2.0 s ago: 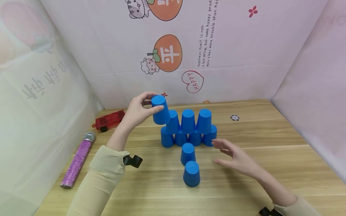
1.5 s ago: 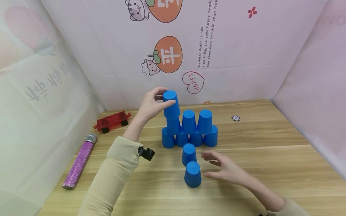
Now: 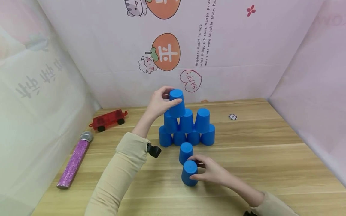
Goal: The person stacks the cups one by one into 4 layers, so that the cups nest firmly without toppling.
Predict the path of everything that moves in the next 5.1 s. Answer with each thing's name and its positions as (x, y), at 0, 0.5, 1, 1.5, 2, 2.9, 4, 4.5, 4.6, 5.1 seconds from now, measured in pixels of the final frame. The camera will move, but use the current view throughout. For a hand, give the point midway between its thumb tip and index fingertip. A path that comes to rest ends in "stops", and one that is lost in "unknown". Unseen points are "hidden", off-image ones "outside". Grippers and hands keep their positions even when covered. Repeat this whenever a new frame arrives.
blue plastic cup: (190, 173) (192, 173) (203, 166) (216, 154) (225, 144) (221, 106) (196, 103) stops
left hand: (181, 94) (175, 96) (170, 102) (166, 113) (169, 128) (175, 144) (188, 148) stops
right hand: (191, 168) (194, 168) (205, 161) (220, 148) (229, 138) (225, 98) (199, 94) stops

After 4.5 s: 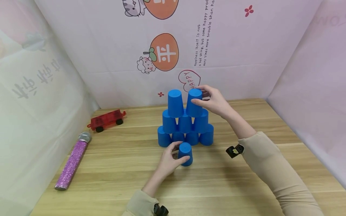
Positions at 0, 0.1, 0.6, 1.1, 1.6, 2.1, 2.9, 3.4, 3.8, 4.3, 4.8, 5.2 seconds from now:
blue plastic cup: (185, 154) (185, 154) (185, 154) (183, 155) (176, 149) (165, 133) (164, 94) (173, 81) (181, 80) (185, 79) stops
left hand: (189, 149) (189, 148) (189, 148) (187, 148) (179, 141) (168, 125) (165, 82) (175, 68) (184, 67) (189, 67) (189, 69) (186, 68)
right hand: (197, 95) (197, 95) (197, 95) (204, 92) (219, 96) (228, 110) (220, 128) (213, 131) (211, 132) stops

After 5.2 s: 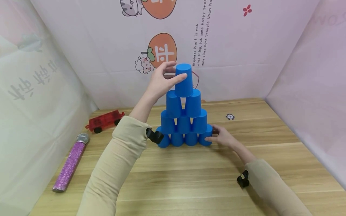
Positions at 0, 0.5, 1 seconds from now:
left hand: (184, 68) (175, 66) (154, 79)

